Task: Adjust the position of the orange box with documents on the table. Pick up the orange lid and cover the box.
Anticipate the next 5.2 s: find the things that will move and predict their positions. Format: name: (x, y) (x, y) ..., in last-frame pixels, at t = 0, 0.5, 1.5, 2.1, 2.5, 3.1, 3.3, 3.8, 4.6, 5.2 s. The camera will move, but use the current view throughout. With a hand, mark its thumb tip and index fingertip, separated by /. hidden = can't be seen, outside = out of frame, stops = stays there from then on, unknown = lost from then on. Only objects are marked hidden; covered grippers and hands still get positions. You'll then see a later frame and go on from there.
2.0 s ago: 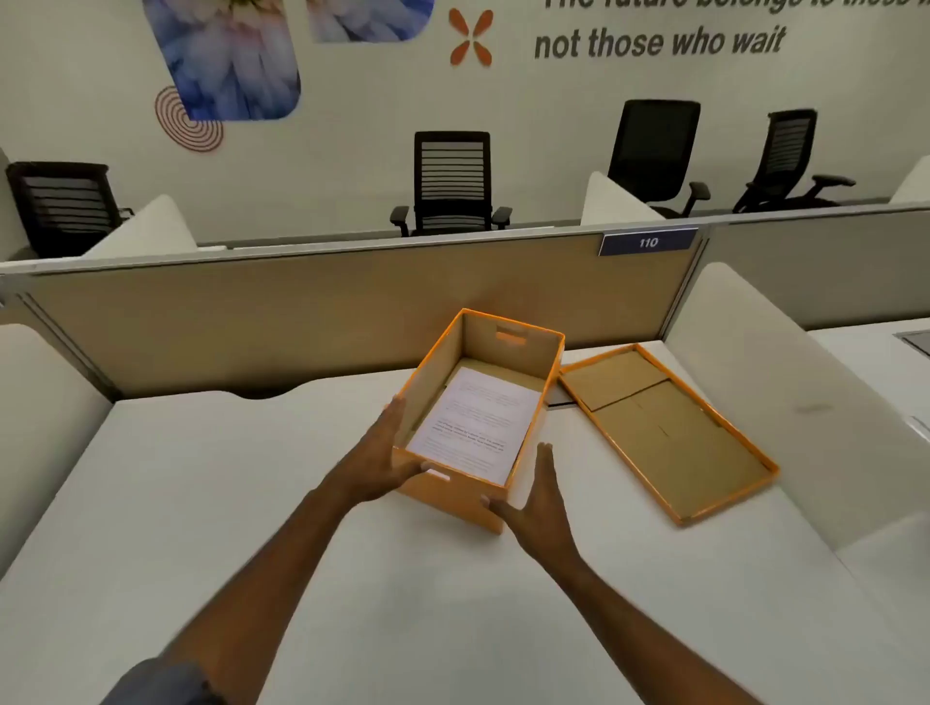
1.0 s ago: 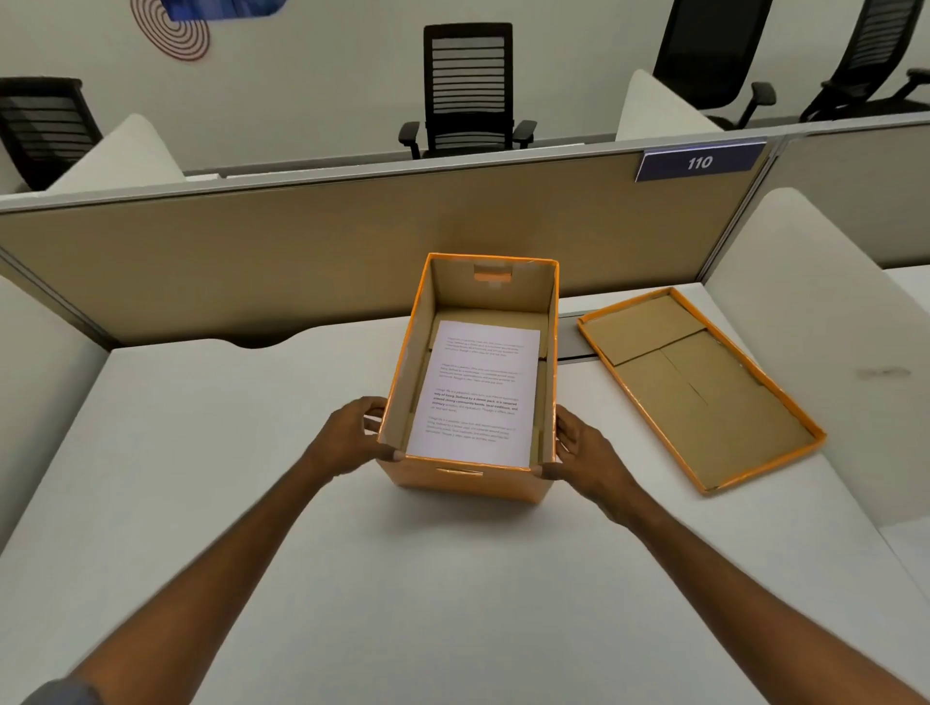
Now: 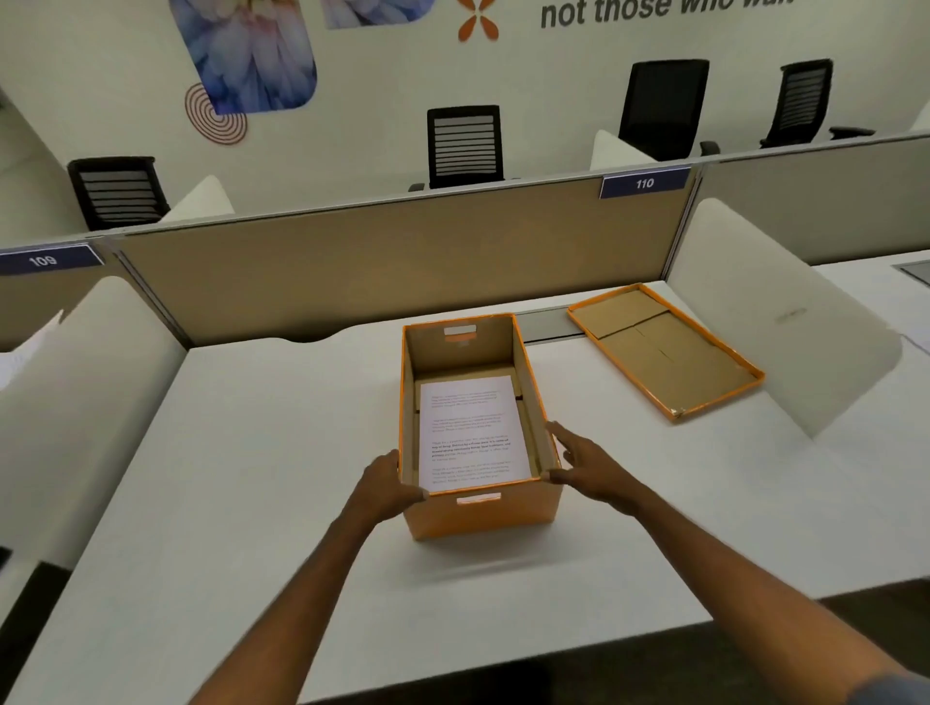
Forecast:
orange cardboard box with documents: (472, 427) (486, 501) stops
orange box lid: (664, 350) (664, 350) (664, 350) (659, 361) (654, 365) (661, 365) (670, 344) (627, 297) (570, 237) (510, 319)
left hand: (434, 498)/(412, 467) (581, 444)/(553, 393) (715, 435)/(696, 400) (689, 442)/(667, 414) (667, 423)/(616, 400) (682, 444)/(634, 404) (676, 442)/(629, 395) (644, 437)/(646, 370) (577, 325)/(631, 281) (468, 373)/(418, 363)
right hand: (535, 476)/(543, 421) (640, 446)/(657, 402) (736, 424)/(734, 390) (743, 423)/(751, 389) (748, 418)/(747, 401) (760, 429)/(754, 398) (783, 417)/(782, 380) (743, 394)/(732, 363) (599, 387)/(568, 398) (571, 401)/(592, 364)

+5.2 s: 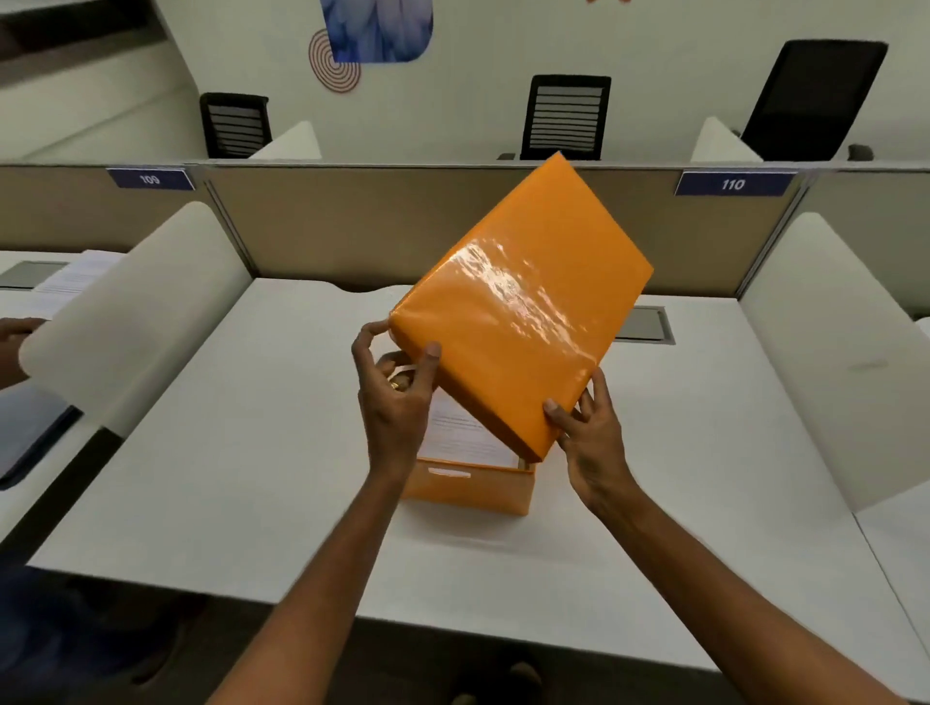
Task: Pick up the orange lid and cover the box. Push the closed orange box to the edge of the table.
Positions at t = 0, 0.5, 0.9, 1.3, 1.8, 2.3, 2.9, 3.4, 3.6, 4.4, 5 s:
orange box lid: (520, 305) (492, 358) (471, 372) (462, 371) (450, 367) (446, 372) (452, 371) (462, 376) (469, 383) (465, 373) (457, 375)
left hand: (430, 348)/(389, 327) (390, 411)/(397, 425) (387, 426)/(376, 428) (381, 434)/(366, 427) (376, 439)/(378, 437) (380, 454)/(378, 438) (437, 399)/(431, 368) (448, 344)/(441, 323) (457, 311)/(448, 292) (444, 324)/(415, 296) (399, 436)/(386, 398)
right hand: (547, 401)/(588, 369) (534, 413)/(557, 374) (515, 420)/(540, 384) (510, 419)/(535, 385) (506, 414)/(533, 387) (503, 424)/(529, 394) (472, 406)/(500, 376) (487, 348)/(515, 325) (496, 314)/(526, 292) (504, 333)/(547, 312) (509, 447)/(520, 435)

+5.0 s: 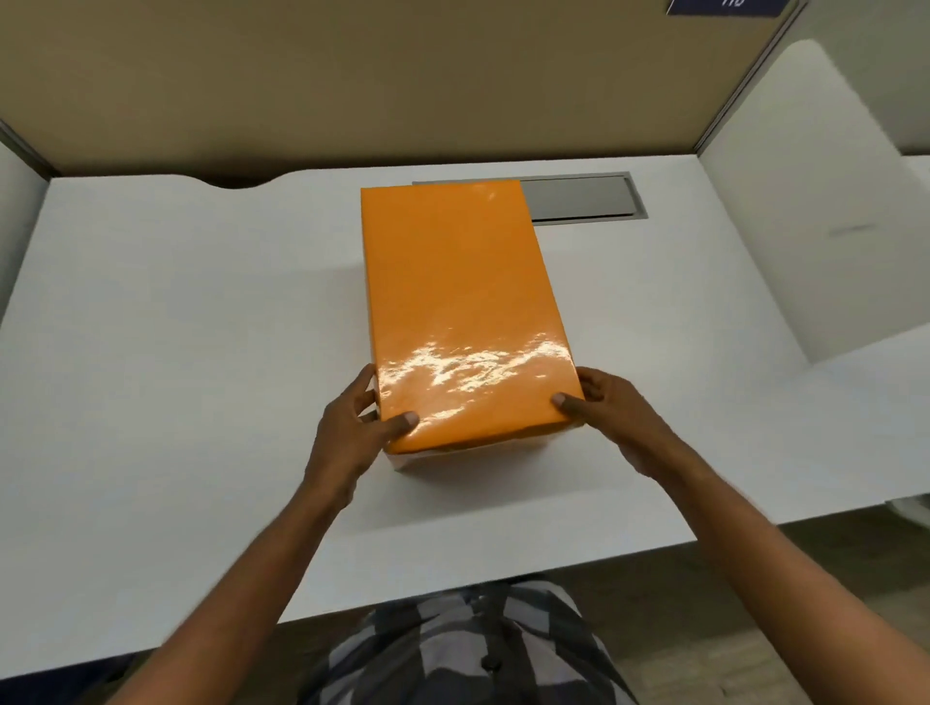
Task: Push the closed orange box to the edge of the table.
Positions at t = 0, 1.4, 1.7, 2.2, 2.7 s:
orange cardboard box with documents: (472, 452) (242, 390) (112, 342) (54, 315) (21, 318)
orange box lid: (465, 313) (201, 228) (65, 182) (3, 177) outside
left hand: (416, 413)/(373, 360) (106, 350)/(96, 326) outside outside outside
right hand: (555, 396)/(555, 374) (310, 328)/(328, 306) (169, 280)/(184, 269) (84, 263)/(93, 257) outside/(48, 243)

